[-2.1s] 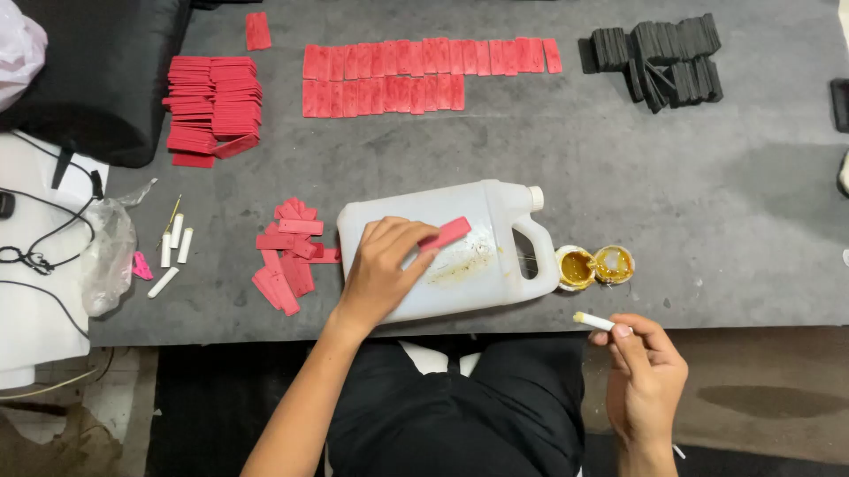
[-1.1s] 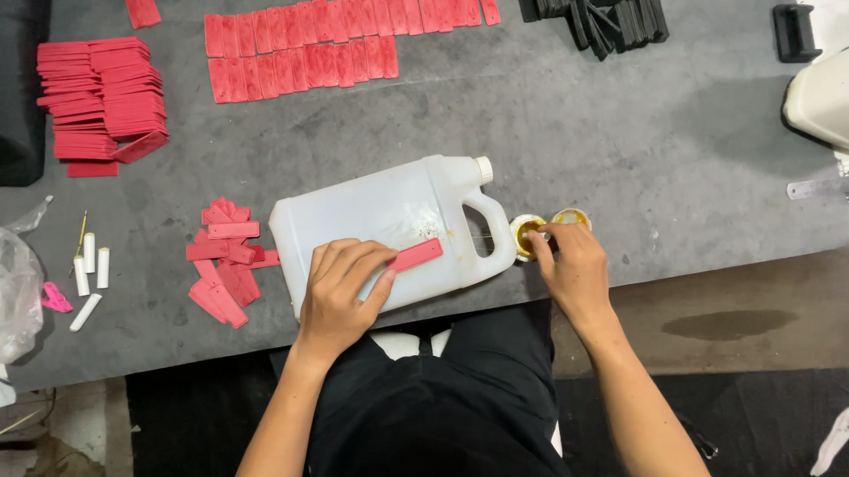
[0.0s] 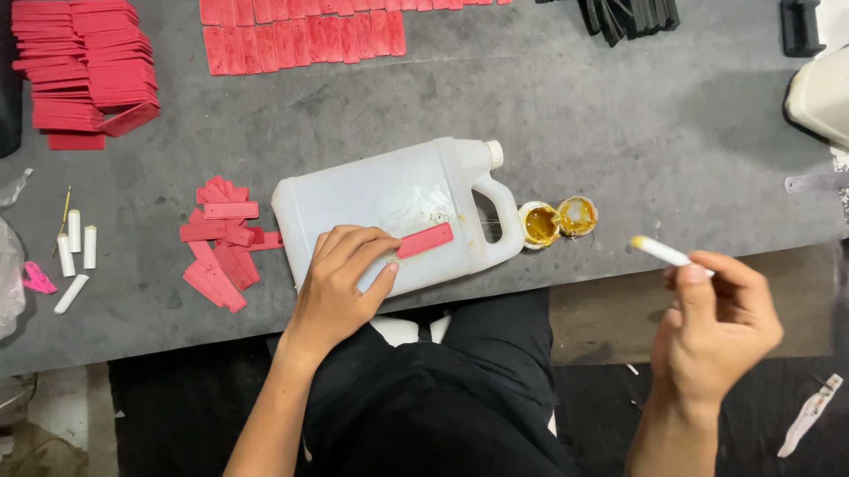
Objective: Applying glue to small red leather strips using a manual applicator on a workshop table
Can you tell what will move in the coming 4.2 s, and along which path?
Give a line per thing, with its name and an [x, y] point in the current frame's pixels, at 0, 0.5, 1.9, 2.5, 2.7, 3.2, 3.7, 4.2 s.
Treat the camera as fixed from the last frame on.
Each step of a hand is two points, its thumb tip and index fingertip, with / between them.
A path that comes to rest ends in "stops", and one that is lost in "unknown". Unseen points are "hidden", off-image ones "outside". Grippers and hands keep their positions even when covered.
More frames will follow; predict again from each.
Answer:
white glue applicator stick: [663, 253] [500, 247] [419, 239] [400, 241] [402, 252] [389, 253] [396, 253] [425, 238]
left hand: [392, 266]/[398, 247] [389, 265]/[397, 251] [361, 258]/[370, 255] stops
right hand: [693, 260]/[700, 255] [516, 251]/[521, 242] [429, 244]/[426, 241] [410, 247]/[405, 243] [408, 255]/[404, 253] [401, 257]/[395, 257] [408, 263]/[401, 261] [437, 245]/[433, 244]

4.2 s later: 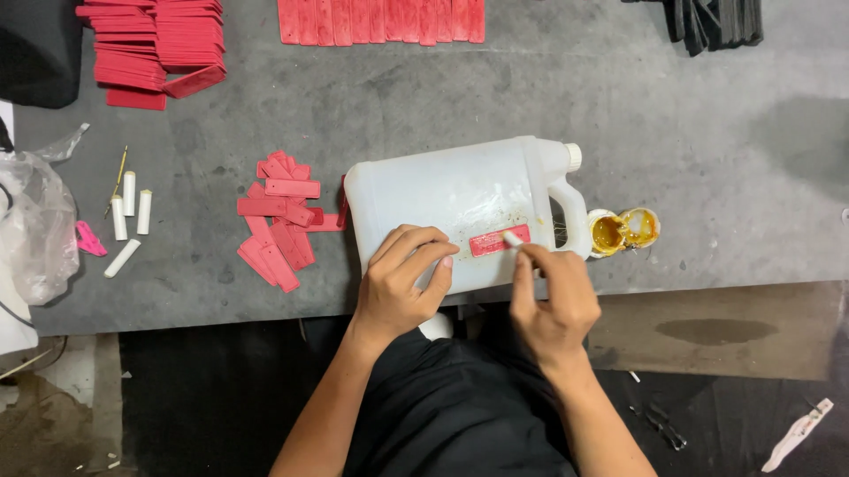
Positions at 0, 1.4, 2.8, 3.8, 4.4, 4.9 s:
white glue applicator stick: [515, 241] [489, 244] [514, 253] [528, 245] [504, 254] [508, 275]
left hand: [447, 251]/[457, 252] [463, 258]/[466, 253] [448, 258]/[464, 254] [441, 258]/[462, 252] [438, 255]/[461, 239] [443, 252]/[459, 234]
right hand: [527, 250]/[523, 248] [501, 253]/[496, 251] [522, 262]/[518, 260] [537, 257]/[531, 256] [513, 265]/[509, 263] [525, 278]/[522, 276]

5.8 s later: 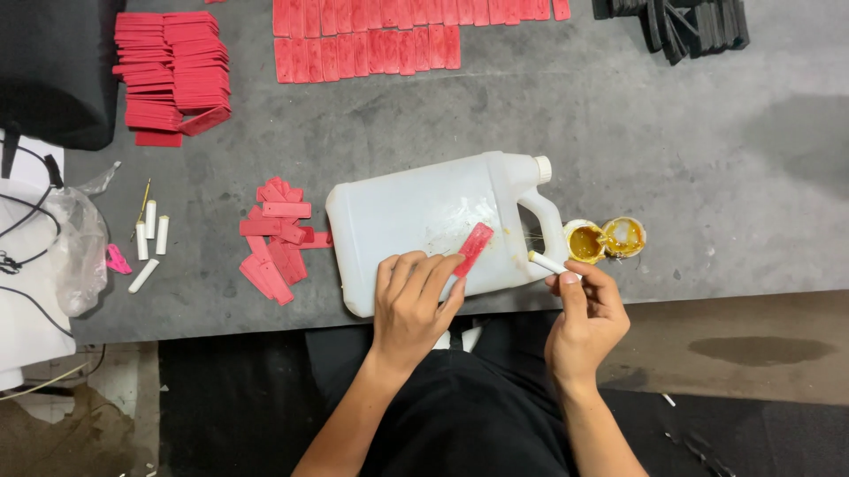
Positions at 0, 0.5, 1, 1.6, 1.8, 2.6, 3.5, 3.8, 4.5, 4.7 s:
white glue applicator stick: [548, 264] [549, 222] [553, 140] [523, 17] [517, 23] [502, 11] [497, 2] [496, 9] [546, 48] [576, 62]
red leather strip: [472, 249] [485, 234] [496, 136] [483, 43] [481, 54] [473, 46] stops
left hand: [464, 275]/[460, 259] [471, 254]/[466, 232] [493, 153]/[487, 126] [478, 74]/[488, 34] [473, 86]/[477, 58] [470, 101]/[475, 92] [468, 92]/[480, 72] [468, 91]/[479, 69] [464, 97]/[473, 78] [460, 101]/[468, 86]
right hand: [567, 271]/[570, 263] [572, 230]/[566, 220] [572, 149]/[564, 134] [541, 20]/[535, 14] [536, 27]/[530, 20] [521, 12]/[515, 8] [514, 2]/outside [512, 9]/[507, 5] [563, 51]/[557, 43] [595, 70]/[588, 55]

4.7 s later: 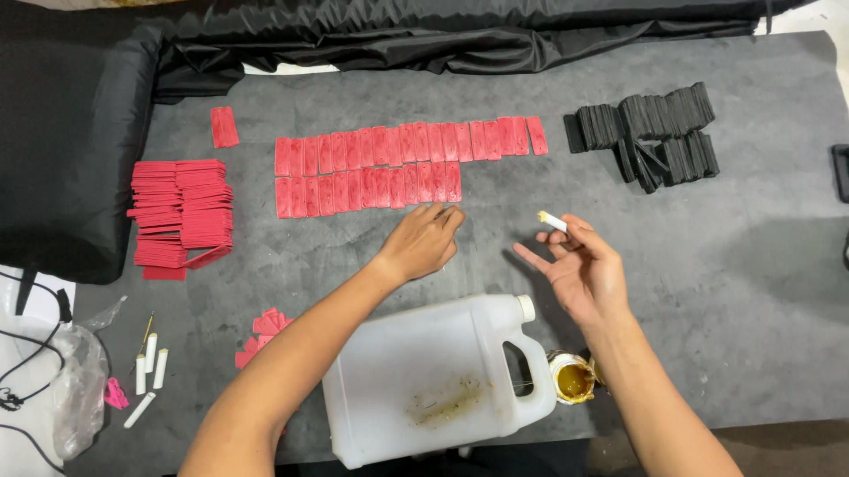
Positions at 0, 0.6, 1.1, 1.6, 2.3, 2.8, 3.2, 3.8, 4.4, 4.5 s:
white glue applicator stick: [553, 221] [567, 355] [529, 444] [529, 447] [527, 449] [520, 452] [541, 453] stops
small stack of red leather strips: [257, 415] [257, 415] [257, 415] [257, 415] [257, 415] [255, 402] [245, 384] [239, 392] [200, 421] [218, 401]
left hand: [448, 236]/[455, 223] [421, 340]/[418, 343] [341, 475]/[355, 473] outside [209, 453]/[224, 440] [267, 413]/[232, 403] [254, 394]/[252, 399] [252, 398]/[245, 405] [203, 440]/[206, 443] [217, 424]/[214, 419]
right hand: [571, 228]/[564, 217] [585, 360]/[575, 365] [547, 451]/[542, 444] [545, 456]/[540, 450] [540, 462]/[537, 454] [532, 464]/[531, 459] [554, 466]/[554, 463] stops

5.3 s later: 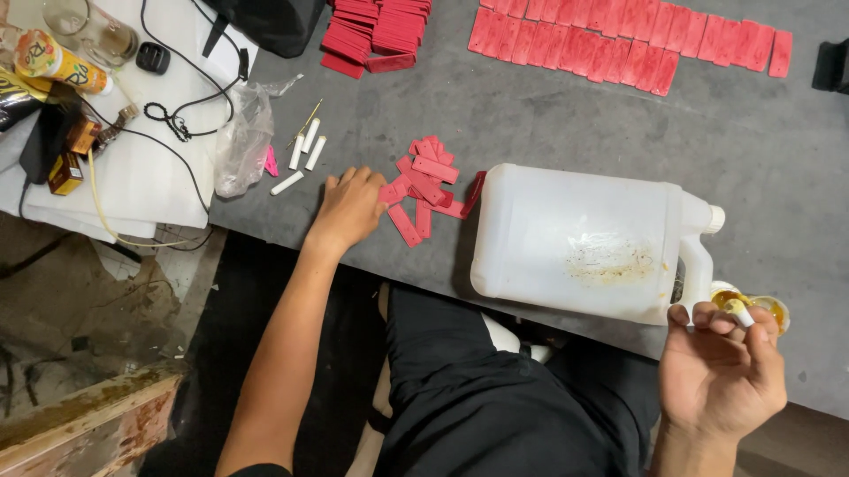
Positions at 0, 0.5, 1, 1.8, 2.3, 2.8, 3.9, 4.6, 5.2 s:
white glue applicator stick: [740, 313] [736, 312] [756, 319] [754, 317] [748, 319] [703, 215] [761, 263] [780, 313] [805, 341]
small stack of red leather strips: [391, 193] [402, 210] [393, 206] [411, 205] [420, 213] [597, 210] [594, 203] [599, 212] [600, 212]
left hand: [383, 205]/[379, 190] [419, 223]/[391, 225] [396, 225]/[384, 224] [413, 225]/[400, 215] [408, 226]/[413, 212] [574, 215]/[588, 203] [583, 215]/[607, 195] [587, 226]/[605, 200] [619, 285]/[626, 270]
right hand: [754, 327]/[752, 326] [748, 326]/[750, 325] [769, 334]/[770, 333] [768, 331]/[767, 330] [764, 332]/[765, 328] [719, 237]/[719, 218] [784, 291]/[777, 270] [798, 338]/[796, 319] [820, 367]/[821, 348]

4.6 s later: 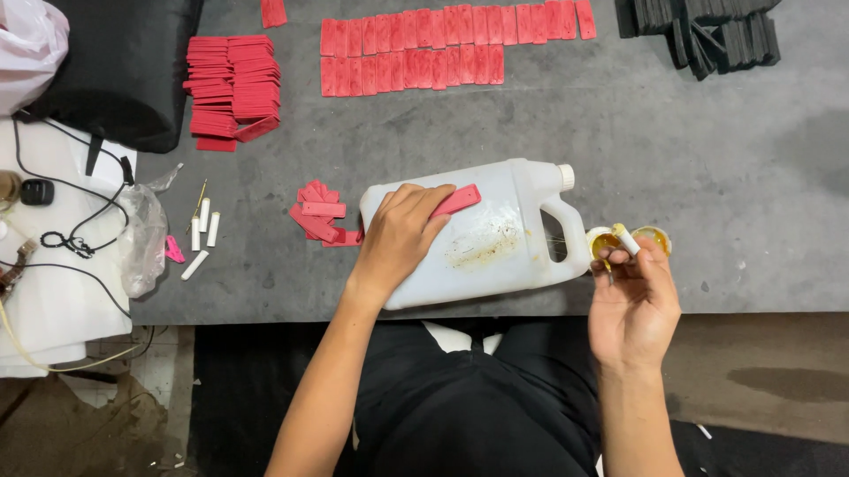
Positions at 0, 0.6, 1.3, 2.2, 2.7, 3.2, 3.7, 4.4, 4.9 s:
white glue applicator stick: [626, 240] [661, 257] [624, 248] [656, 254] [819, 257] [580, 264] [485, 242] [457, 253] [458, 247]
left hand: [448, 218]/[452, 191] [484, 261]/[485, 246] [477, 261]/[479, 258] [472, 259]/[476, 256] [465, 255]/[472, 251] [462, 259]/[460, 250] [451, 254]/[453, 249] [417, 247]/[440, 235] [416, 245]/[439, 236]
right hand: [645, 257]/[639, 241] [679, 276]/[674, 259] [626, 251]/[630, 247] [680, 250]/[661, 252] [839, 272]/outside [594, 265]/[601, 260] [491, 248]/[490, 244] [467, 259]/[463, 257] [469, 251]/[466, 249]

